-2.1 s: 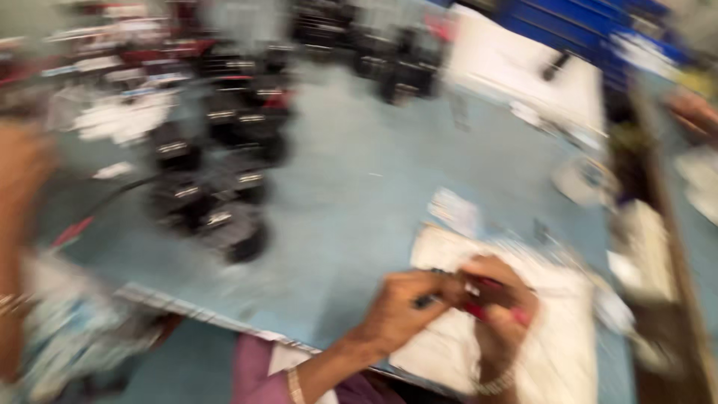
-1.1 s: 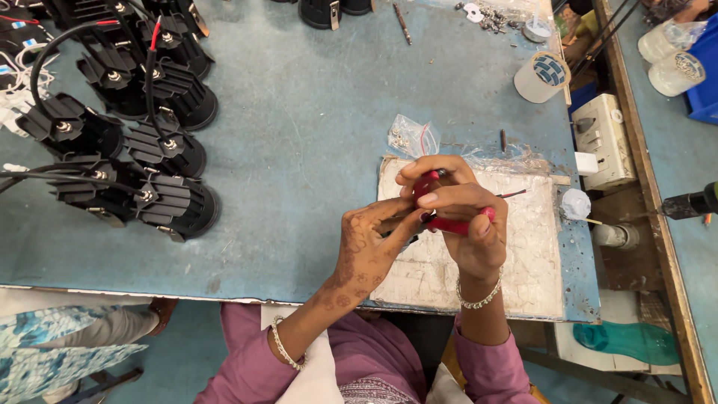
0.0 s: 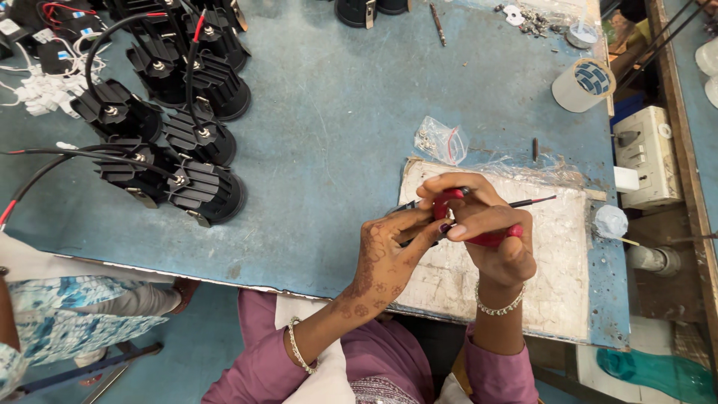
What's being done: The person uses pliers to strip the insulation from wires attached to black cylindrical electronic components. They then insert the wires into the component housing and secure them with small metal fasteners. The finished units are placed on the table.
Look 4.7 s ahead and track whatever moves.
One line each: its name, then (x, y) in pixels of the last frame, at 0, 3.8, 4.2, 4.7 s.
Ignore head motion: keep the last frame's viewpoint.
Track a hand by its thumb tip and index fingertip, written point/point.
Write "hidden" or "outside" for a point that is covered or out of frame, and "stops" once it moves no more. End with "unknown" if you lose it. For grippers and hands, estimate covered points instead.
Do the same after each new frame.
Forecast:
red-handled needle-nose pliers: (454, 224) hidden (434, 115) (419, 106)
black finned lamp housing with cable: (404, 222) hidden (403, 136) (395, 140)
right hand: (522, 244)/(458, 232) (455, 55)/(420, 57) (515, 86)/(462, 84) (485, 67)/(434, 73)

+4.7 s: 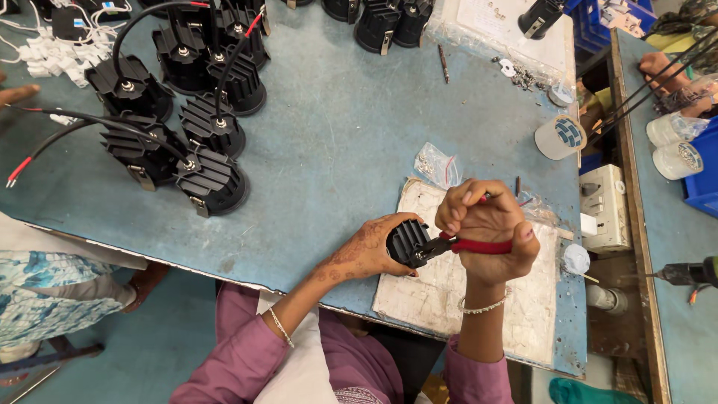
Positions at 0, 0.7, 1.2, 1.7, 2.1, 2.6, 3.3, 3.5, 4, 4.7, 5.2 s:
black finned lamp housing with cable: (408, 244) (397, 252) (400, 253) (410, 248) (412, 244) (412, 240) (405, 243) (404, 245) (402, 245) (404, 246) (397, 253)
left hand: (414, 278)/(420, 223) (421, 264)/(424, 253) (422, 263)/(428, 252) (408, 286)/(431, 208) (417, 277)/(420, 197) (424, 268)/(408, 203) (404, 280)/(420, 192) (396, 280)/(428, 196) (396, 281)/(422, 196) (395, 283)/(422, 201) (414, 264)/(435, 222)
right hand: (537, 227)/(472, 207) (537, 226)/(468, 205) (543, 234)/(469, 211) (548, 239)/(482, 224) (545, 237)/(483, 216) (537, 228)/(494, 198) (531, 219)/(498, 189) (531, 220)/(497, 189) (520, 239)/(488, 197) (523, 254)/(486, 206) (528, 245)/(482, 199)

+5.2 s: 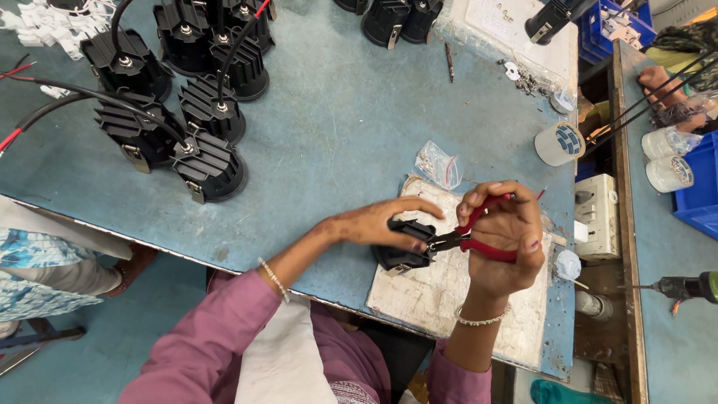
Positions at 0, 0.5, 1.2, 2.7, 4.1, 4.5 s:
red-handled needle-nose pliers: (461, 238) (471, 245) (470, 242) (483, 241) (480, 243) (476, 243)
black finned lamp housing with cable: (403, 246) (405, 252) (407, 249) (423, 249) (425, 261) (427, 259)
left hand: (419, 257)/(441, 217) (433, 260)/(439, 255) (387, 276)/(440, 223) (417, 282)/(433, 227) (462, 236)/(465, 220) (462, 237)/(466, 217)
right hand: (540, 240)/(494, 195) (550, 240)/(500, 196) (554, 233)/(512, 194) (578, 223)/(545, 216) (531, 259)/(490, 250) (537, 256)/(492, 247)

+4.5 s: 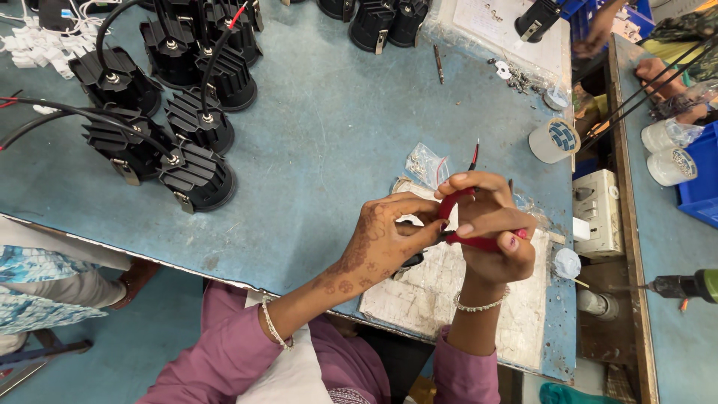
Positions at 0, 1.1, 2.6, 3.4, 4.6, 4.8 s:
left hand: (440, 225)/(445, 207) (440, 227)/(444, 208) (418, 244)/(425, 239) (393, 271)/(417, 230) (402, 281)/(411, 223) (402, 280)/(411, 223)
right hand: (509, 240)/(466, 233) (501, 240)/(460, 218) (522, 214)/(480, 184) (517, 200)/(479, 175) (526, 200)/(480, 180) (523, 200)/(480, 178)

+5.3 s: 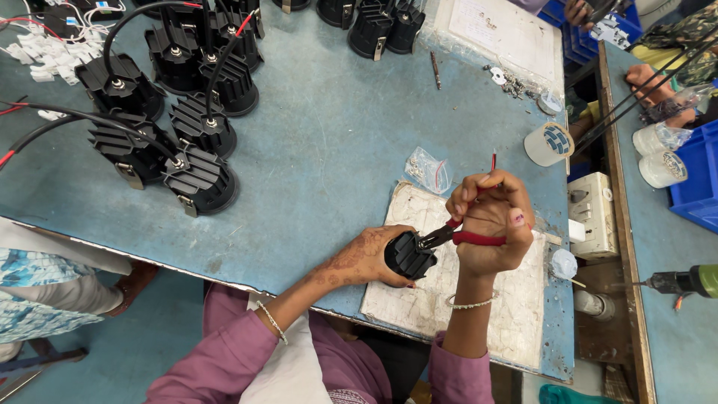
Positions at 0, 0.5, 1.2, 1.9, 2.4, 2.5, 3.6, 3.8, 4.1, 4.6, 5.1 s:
red-handled needle-nose pliers: (452, 231) (456, 226) (471, 287) (446, 288) (449, 296) (450, 298) (436, 310) stops
black finned lamp housing with cable: (409, 256) (412, 259) (371, 275) (335, 277) (288, 282) (291, 287) (302, 310) (302, 313) (332, 302) (341, 313) (332, 310)
left hand: (411, 291)/(415, 237) (419, 290)/(407, 237) (370, 302)/(379, 240) (299, 312)/(350, 243) (237, 280)/(312, 269) (236, 274)/(308, 276) (302, 256)/(347, 309) (306, 260)/(356, 301) (324, 278)/(348, 275) (336, 313)/(339, 286) (342, 331)/(344, 303)
right hand: (522, 212)/(485, 186) (521, 209)/(502, 201) (541, 291)/(523, 280) (504, 293)/(484, 285) (507, 296)/(487, 289) (509, 294)/(489, 288) (349, 320)/(345, 302) (342, 328)/(345, 316) (366, 291)/(367, 291) (373, 305)/(376, 307) (364, 303)/(365, 310)

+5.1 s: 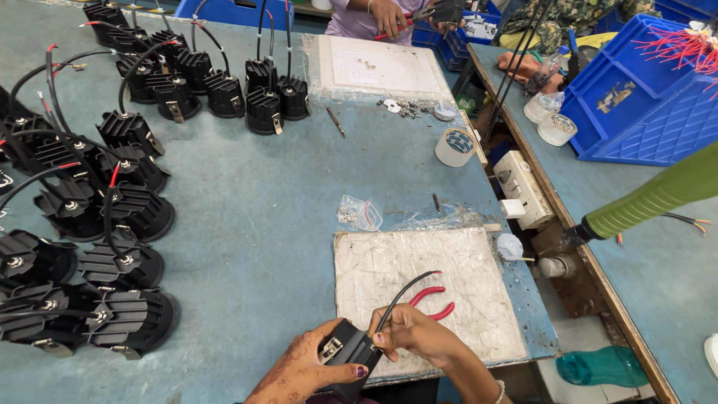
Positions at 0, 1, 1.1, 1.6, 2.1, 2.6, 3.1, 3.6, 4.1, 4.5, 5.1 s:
red-handled needle-nose pliers: (417, 307) (417, 307) (417, 307) (417, 307) (417, 307) (390, 315) (388, 317) (389, 328) (407, 327) (418, 325) (443, 327)
black finned lamp housing with cable: (346, 358) (369, 351) (369, 349) (367, 353) (363, 350) (336, 322) (329, 320) (273, 269) (209, 233) (195, 223) (194, 250)
left hand: (362, 373)/(355, 346) (360, 345)/(355, 328) (360, 344)/(361, 329) (369, 348)/(368, 327) (355, 337)/(369, 332) (319, 326)/(342, 283) (319, 340)/(327, 277) (263, 271)/(264, 256) (233, 242)/(177, 223) (213, 231)/(180, 201) (308, 106)/(258, 82)
right hand: (373, 337)/(376, 343) (392, 294)/(387, 305) (390, 293)/(385, 304) (380, 303)/(377, 308) (425, 264)/(417, 265) (416, 326)/(416, 291) (413, 328)/(416, 295) (414, 332)/(422, 306) (426, 325)/(433, 299) stops

